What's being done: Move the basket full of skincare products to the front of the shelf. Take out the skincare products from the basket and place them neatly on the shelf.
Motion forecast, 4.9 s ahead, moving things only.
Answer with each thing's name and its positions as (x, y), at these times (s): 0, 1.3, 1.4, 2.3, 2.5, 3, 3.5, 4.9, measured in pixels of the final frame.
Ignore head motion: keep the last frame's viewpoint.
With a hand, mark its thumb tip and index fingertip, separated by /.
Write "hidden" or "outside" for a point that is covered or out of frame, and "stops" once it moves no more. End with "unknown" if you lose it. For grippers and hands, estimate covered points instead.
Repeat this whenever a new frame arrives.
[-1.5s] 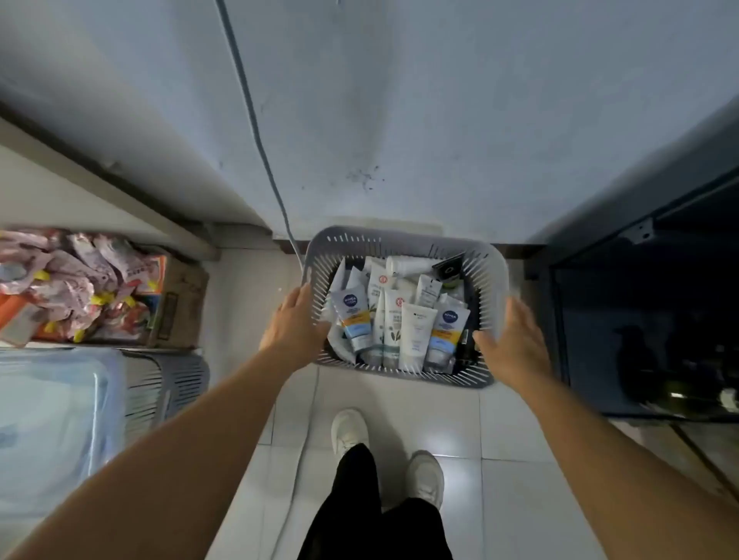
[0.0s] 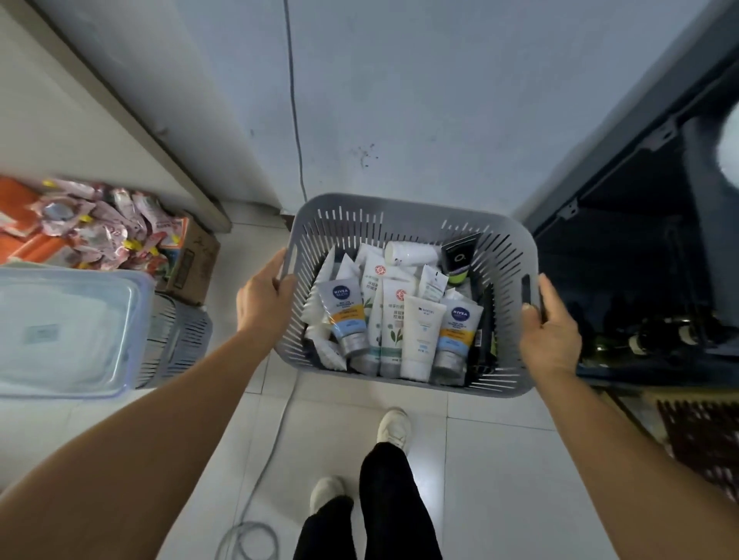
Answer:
gray plastic basket: (406, 297) outside outside hidden hidden outside outside outside
Nivea face wash tube: (345, 314) outside outside hidden hidden outside outside outside
Nivea face wash tube: (457, 334) outside outside hidden hidden outside outside outside
black and green tube: (458, 259) outside outside hidden hidden outside outside outside
black tube with printed text: (484, 331) outside outside hidden hidden outside outside outside
white tube with green leaf print: (395, 326) outside outside hidden hidden outside outside outside
white tube with green leaf print: (431, 288) outside outside hidden hidden outside outside outside
left hand: (288, 274)/(290, 247) outside outside unknown

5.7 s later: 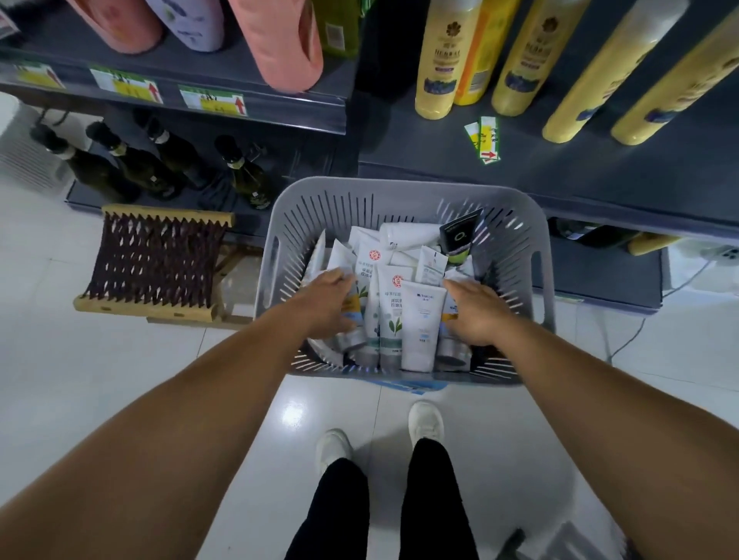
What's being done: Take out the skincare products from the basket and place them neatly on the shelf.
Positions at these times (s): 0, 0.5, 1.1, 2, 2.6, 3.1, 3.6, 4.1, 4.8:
Nivea face wash tube: (349, 314) (345, 317) (401, 265) hidden outside outside outside outside outside
Nivea face wash tube: (455, 318) (458, 320) (619, 298) hidden hidden hidden hidden hidden hidden
left hand: (355, 323)/(351, 266) (341, 305)/(338, 266) (402, 228)/(388, 241) unknown
right hand: (448, 322)/(445, 274) (452, 308)/(452, 283) (566, 213)/(534, 226) unknown

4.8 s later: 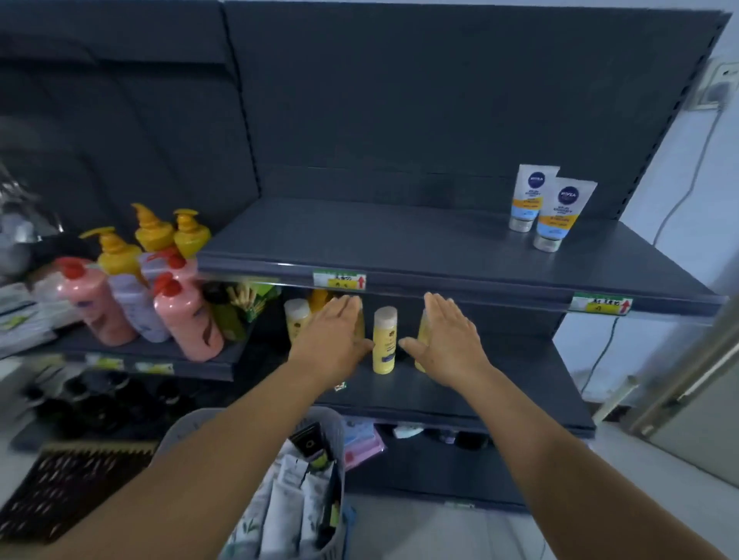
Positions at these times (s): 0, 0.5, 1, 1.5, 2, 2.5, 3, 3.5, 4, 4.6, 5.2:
black and green tube: (311, 446) (311, 446) (311, 446) (311, 440) (272, 444) (254, 458) (242, 450) (269, 382) (433, 285) (608, 218) (613, 228)
black tube with printed text: (331, 506) (331, 506) (331, 506) (331, 506) (321, 477) (320, 508) (285, 463) (311, 379) (494, 282) (648, 224) (633, 228)
left hand: (374, 334)/(354, 288) (266, 435)/(248, 390) (275, 458)/(267, 425) (297, 437)/(301, 430) (246, 444)/(243, 449) (223, 463)/(226, 466) (219, 444)/(220, 448) (244, 361)/(247, 363) (409, 238)/(413, 244) (592, 183)/(599, 187) (617, 242)/(609, 225)
right hand: (402, 333)/(431, 287) (289, 433)/(311, 379) (295, 460)/(309, 419) (321, 470)/(324, 432) (301, 510)/(322, 461) (307, 497)/(332, 465) (281, 436)/(286, 431) (304, 350)/(308, 341) (499, 238)/(508, 234) (677, 183)/(680, 180) (637, 236)/(643, 223)

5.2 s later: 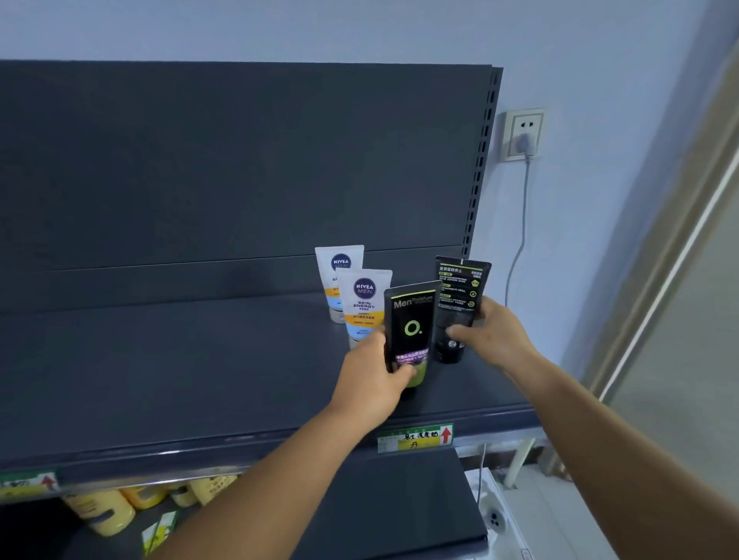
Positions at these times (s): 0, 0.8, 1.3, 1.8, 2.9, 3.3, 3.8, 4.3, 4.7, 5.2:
black and green tube: (410, 335) (432, 315) stops
black tube with printed text: (457, 308) (434, 269) stops
left hand: (412, 358)/(403, 333) (432, 360)/(407, 319) (253, 495)/(232, 410) outside outside outside outside outside outside outside
right hand: (448, 332)/(455, 312) (460, 321)/(473, 297) (333, 475)/(376, 388) outside outside outside outside outside outside outside

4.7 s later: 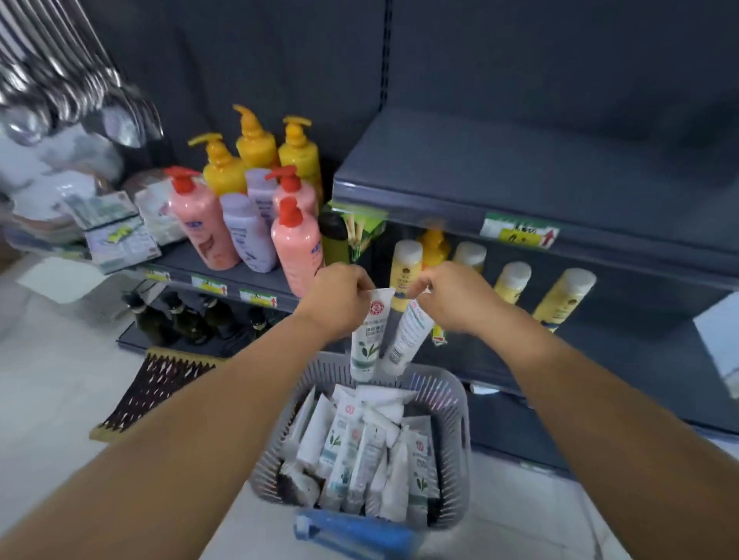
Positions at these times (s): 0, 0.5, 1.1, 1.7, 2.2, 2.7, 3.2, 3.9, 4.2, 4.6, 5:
white tube with green leaf print: (369, 335) (477, 168) (549, 117) (543, 112) (540, 113) (568, 95) (586, 52) stops
white tube with green leaf print: (408, 336) (531, 167) (593, 121) (586, 124) (574, 126) (616, 112) (621, 102) stops
left hand: (360, 288)/(372, 292) (473, 87)/(483, 99) (546, 60)/(555, 63) (540, 109)/(536, 90) (539, 143)/(529, 120) (565, 121)/(557, 108) (532, 140)/(510, 100) (395, 335)/(382, 282) (357, 406)/(344, 366) (348, 448)/(346, 404) (345, 442)/(350, 411)
right hand: (420, 291)/(403, 294) (619, 105)/(605, 111) (626, 83)/(630, 100) (617, 66)/(615, 69) (569, 144)/(574, 122) (618, 121)/(623, 111) (575, 145)/(609, 114) (409, 327)/(430, 274) (393, 397)/(409, 355) (384, 453)/(376, 405) (382, 439)/(371, 420)

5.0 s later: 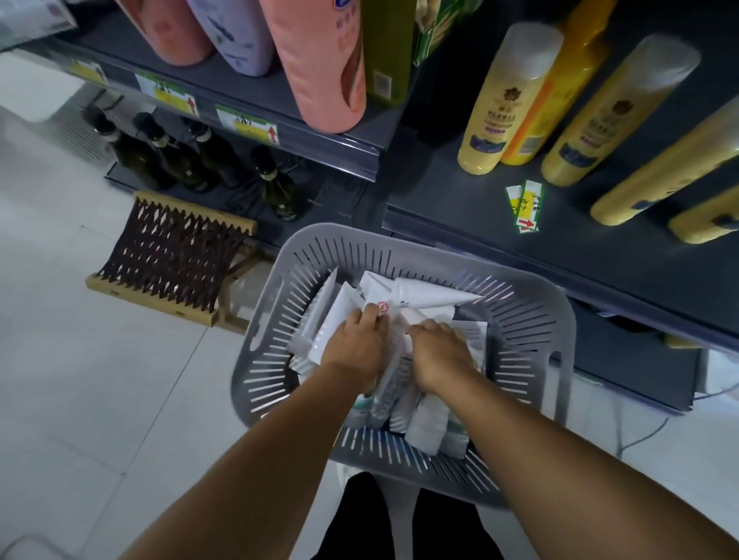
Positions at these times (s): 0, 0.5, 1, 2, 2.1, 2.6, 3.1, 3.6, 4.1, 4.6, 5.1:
white tube with aloe print: (365, 381) (356, 392) outside hidden hidden hidden hidden hidden hidden hidden hidden
white tube with text and barcode: (395, 372) (405, 363) outside hidden hidden hidden hidden hidden hidden hidden hidden
left hand: (373, 347)/(383, 308) (363, 336)/(364, 329) outside unknown
right hand: (425, 351)/(410, 321) (409, 336)/(411, 339) unknown

